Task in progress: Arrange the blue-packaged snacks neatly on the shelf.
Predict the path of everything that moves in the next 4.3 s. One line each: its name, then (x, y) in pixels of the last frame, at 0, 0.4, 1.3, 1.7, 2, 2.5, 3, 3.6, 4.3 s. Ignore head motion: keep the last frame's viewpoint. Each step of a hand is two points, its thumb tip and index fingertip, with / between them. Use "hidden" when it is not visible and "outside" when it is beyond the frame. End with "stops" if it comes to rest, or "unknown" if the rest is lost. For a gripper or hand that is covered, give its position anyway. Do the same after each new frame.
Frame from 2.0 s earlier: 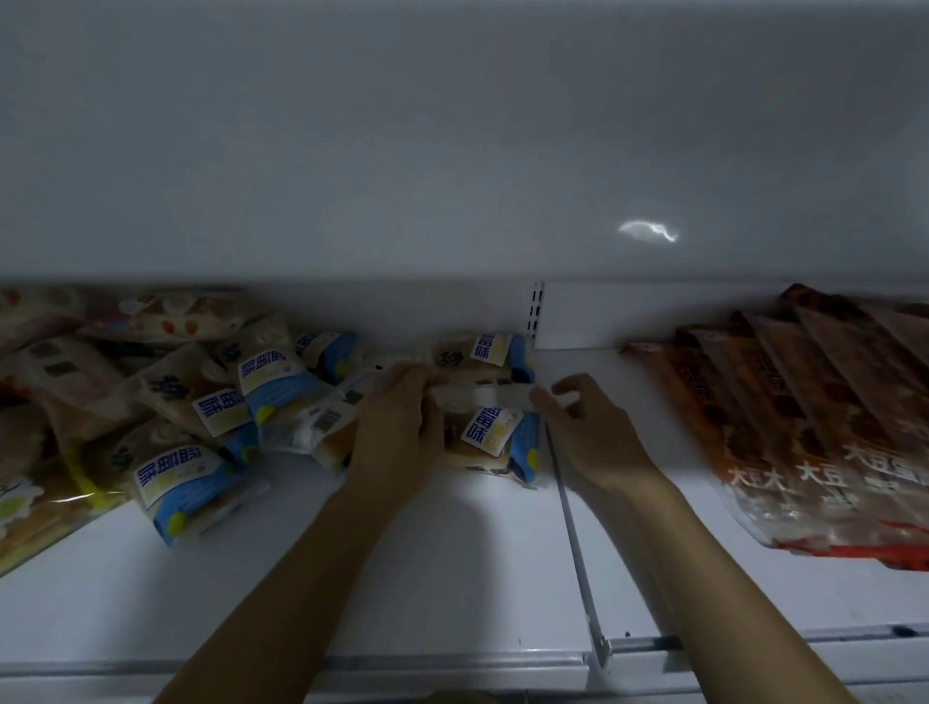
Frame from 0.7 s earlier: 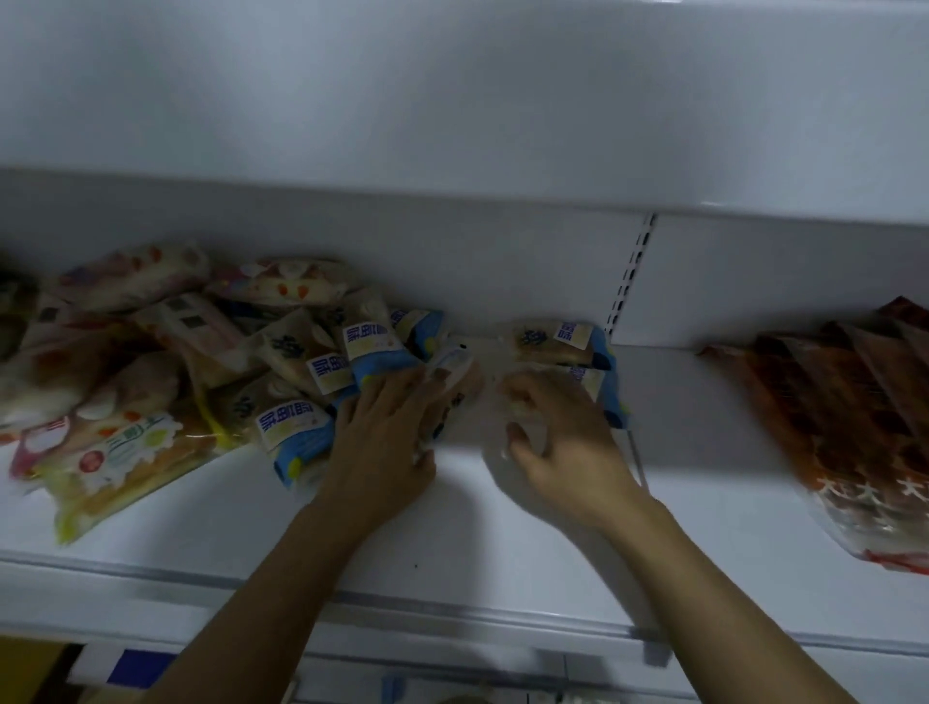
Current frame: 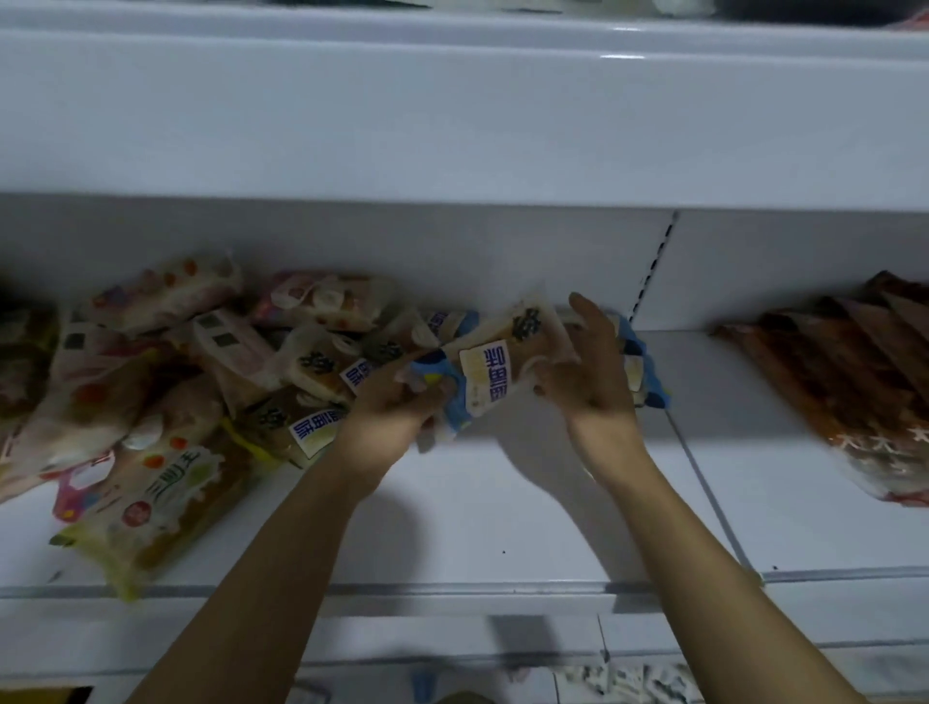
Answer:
blue snack pack: (489, 370) (566, 421) (641, 444) (639, 445) (631, 441) (645, 434) stops
blue snack pack: (402, 338) (402, 338) (402, 338) (402, 338) (402, 338) (402, 338) (459, 374) (552, 464) (646, 514)
left hand: (457, 381)/(449, 386) (504, 413)/(493, 421) (572, 441)/(569, 450) (588, 441)/(577, 443) (597, 461)/(572, 437) (448, 423)/(440, 404) (382, 408)/(373, 376) (497, 460)/(472, 448) (614, 549)/(593, 480)
right hand: (537, 364)/(566, 303) (612, 440)/(654, 399) (701, 458)/(727, 403) (679, 463)/(694, 442) (677, 461)/(689, 435) (563, 435)/(563, 398) (496, 432)/(507, 377) (619, 484)/(632, 464) (699, 518)/(707, 494)

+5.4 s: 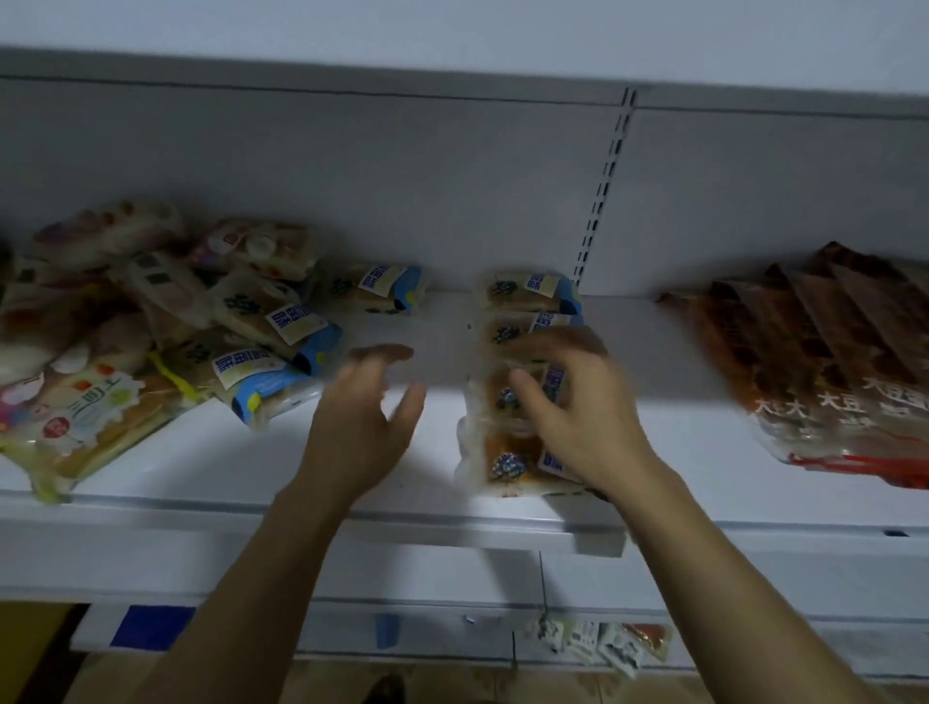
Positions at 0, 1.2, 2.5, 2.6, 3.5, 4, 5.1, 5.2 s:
blue snack pack: (370, 286) (389, 306) (408, 287) stops
blue snack pack: (273, 318) (273, 318) (273, 318) (273, 318) (273, 318) (314, 336) (386, 331) (386, 331)
blue snack pack: (237, 372) (237, 372) (237, 372) (237, 372) (278, 388) (303, 394) (306, 396) (311, 399)
left hand: (419, 388)/(409, 352) (310, 301)/(295, 287) (355, 309)/(363, 278) (281, 304)/(294, 295) (194, 355)/(206, 327) (236, 330)/(243, 319) (275, 377)/(273, 343) (285, 416)/(275, 372)
right hand: (518, 370)/(513, 346) (419, 321)/(449, 299) (408, 324)/(406, 289) (364, 343)/(364, 313) (287, 416)/(305, 368) (325, 320)/(334, 330) (360, 394)/(377, 375) (350, 426)/(364, 405)

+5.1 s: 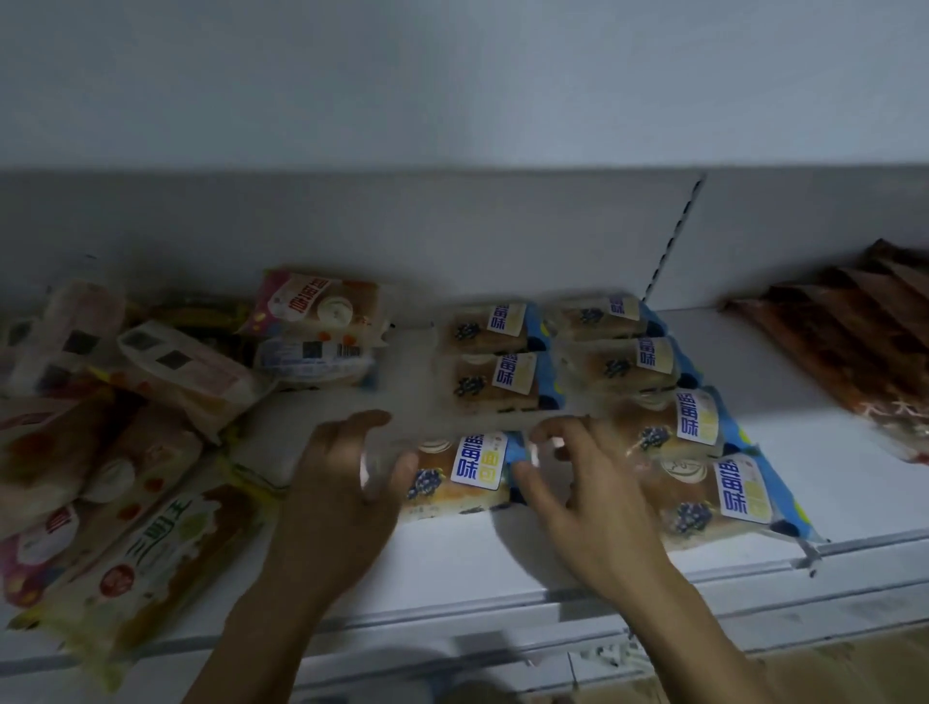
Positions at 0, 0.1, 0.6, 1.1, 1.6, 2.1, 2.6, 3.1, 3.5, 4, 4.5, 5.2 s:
blue snack pack: (453, 470) (453, 471) (507, 447) (523, 445) stops
blue snack pack: (315, 360) (315, 360) (315, 360) (315, 360) (289, 369) (323, 458) (441, 512) (531, 525) (528, 522) (532, 526) (537, 523) (542, 523)
pink snack pack: (319, 305) (319, 305) (319, 305) (319, 305) (319, 305) (319, 305) (319, 305) (319, 305) (319, 305) (319, 305) (319, 305) (329, 378)
yellow sandwich pack: (148, 559) (148, 559) (148, 559) (148, 559) (189, 490) (159, 514) stops
left hand: (412, 453)/(393, 412) (424, 495)/(399, 445) (486, 471)/(464, 429) (277, 499)/(264, 469) (220, 500)/(204, 463) (260, 486)/(232, 406) (384, 496)/(367, 491) (504, 563)/(451, 512) (501, 555)/(458, 518) (537, 583)/(462, 503) (532, 572)/(463, 500) (147, 519)/(113, 472)
right hand: (519, 461)/(532, 437) (507, 497)/(526, 472) (544, 488)/(552, 433) (398, 462)/(383, 422) (313, 402)/(308, 333) (341, 462)/(341, 419) (495, 541)/(530, 470) (589, 536)/(603, 505) (586, 556)/(582, 506) (696, 527)/(689, 491) (697, 543)/(687, 500) (304, 460)/(308, 408)

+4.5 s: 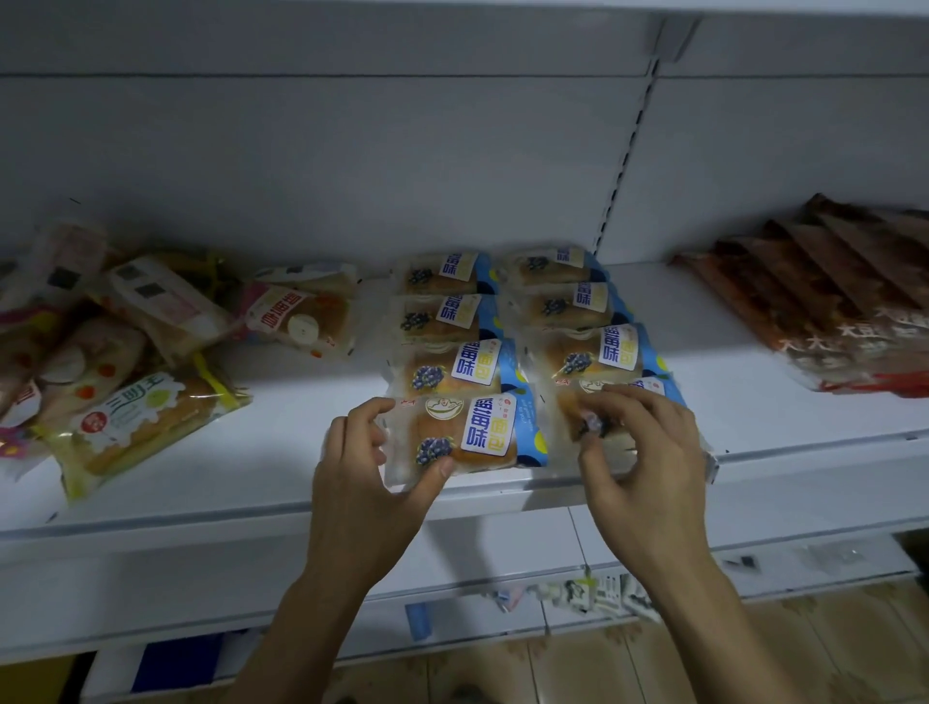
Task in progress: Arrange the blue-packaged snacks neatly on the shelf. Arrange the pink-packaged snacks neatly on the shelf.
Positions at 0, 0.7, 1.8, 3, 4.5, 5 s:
blue snack pack: (305, 274) (305, 274) (322, 328) (458, 268) stops
pink snack pack: (293, 316) (285, 311) hidden (283, 337) (289, 346) (289, 312)
pink snack pack: (7, 380) (7, 380) (7, 380) hidden outside outside
left hand: (449, 461)/(395, 406) (115, 410)/(85, 372) (239, 283)/(232, 266) (395, 280)/(408, 270) (36, 380)/(40, 341) (181, 314)/(190, 276)
right hand: (590, 436)/(584, 401) (255, 371)/(261, 329) (286, 301)/(305, 272) (491, 276)/(486, 258) (133, 311)/(158, 281) (299, 344)/(300, 297)

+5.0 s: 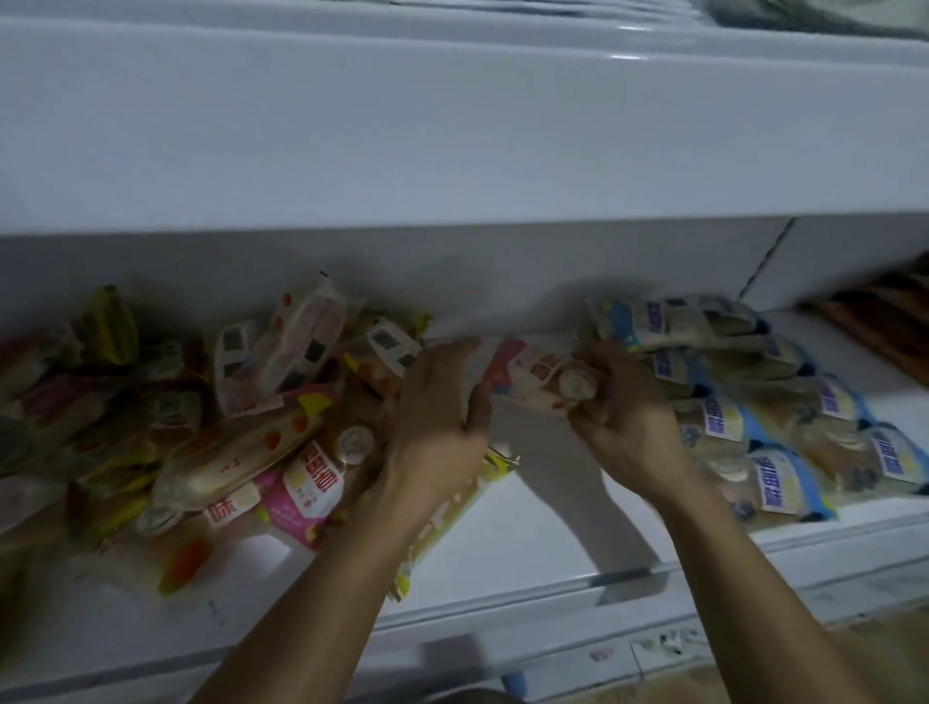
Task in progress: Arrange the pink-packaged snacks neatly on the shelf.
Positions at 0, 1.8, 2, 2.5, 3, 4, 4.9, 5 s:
pink snack pack: (534, 375) hidden hidden (548, 329) (548, 329) (557, 299) (529, 327) (530, 327)
pink snack pack: (389, 353) (493, 346) (513, 353) (542, 382) (536, 380) (527, 392) stops
left hand: (482, 385)/(477, 346) (449, 356)/(440, 312) (464, 328)/(482, 332) (493, 393)/(465, 370) (472, 358)/(487, 358) (526, 346)/(482, 286) (498, 321)/(482, 319) (495, 322)/(479, 325)
right hand: (578, 409)/(577, 363) (518, 392)/(539, 323) (570, 361)/(590, 341) (605, 380)/(608, 375) (572, 404)/(597, 353) (511, 288)/(564, 272) (544, 349)/(534, 345) (529, 369)/(529, 348)

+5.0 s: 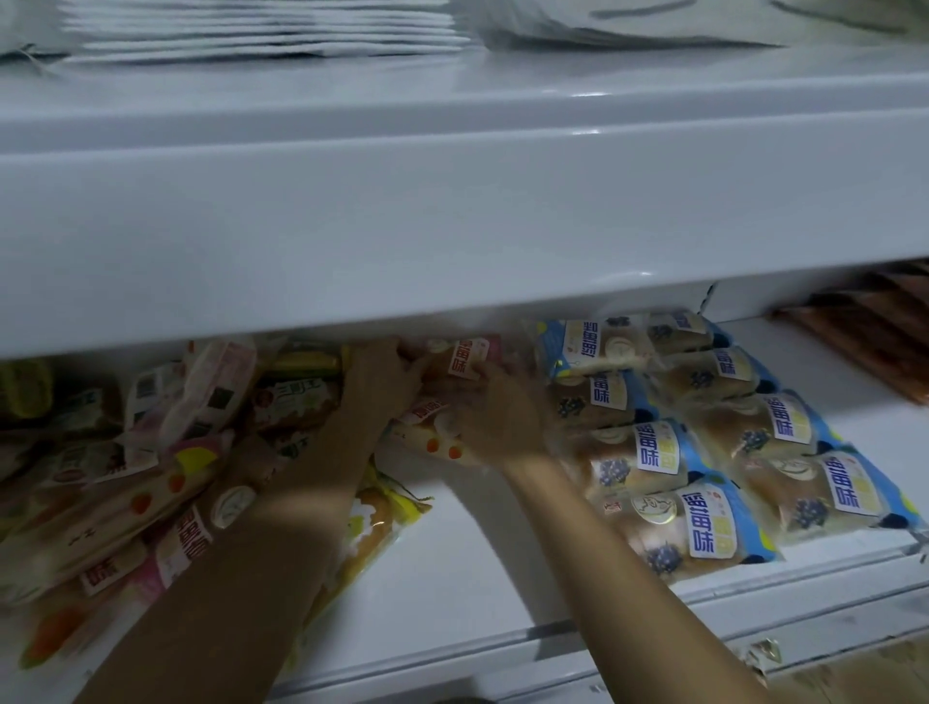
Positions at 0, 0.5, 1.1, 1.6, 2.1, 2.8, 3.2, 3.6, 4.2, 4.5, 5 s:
pink snack pack: (433, 431) (446, 425) (439, 426) (453, 418) stops
pink snack pack: (109, 515) (109, 515) (109, 515) (109, 515) (109, 515) (105, 524) (102, 528) (208, 472) (449, 499) (462, 488) (456, 483)
yellow sandwich pack: (372, 528) (372, 528) (372, 528) (372, 528) (372, 528) (221, 450) (73, 430) (18, 450) stops
left hand: (422, 352)/(410, 355) (425, 422)/(418, 387) (425, 451)/(416, 420) (426, 428)/(396, 401) (399, 403)/(394, 398) (207, 519)/(178, 431) (47, 478)/(56, 423) (141, 497)/(161, 450) (414, 512)/(376, 478) (429, 506)/(397, 491) (347, 540)/(319, 519)
right hand: (448, 403)/(457, 379) (476, 455)/(483, 426) (474, 407)/(466, 406) (469, 429)/(474, 417) (482, 451)/(485, 405) (301, 393)/(295, 375) (154, 526)/(117, 465) (276, 465)/(292, 421) (500, 498)/(517, 492) (492, 517)/(486, 469) (473, 551)/(459, 506)

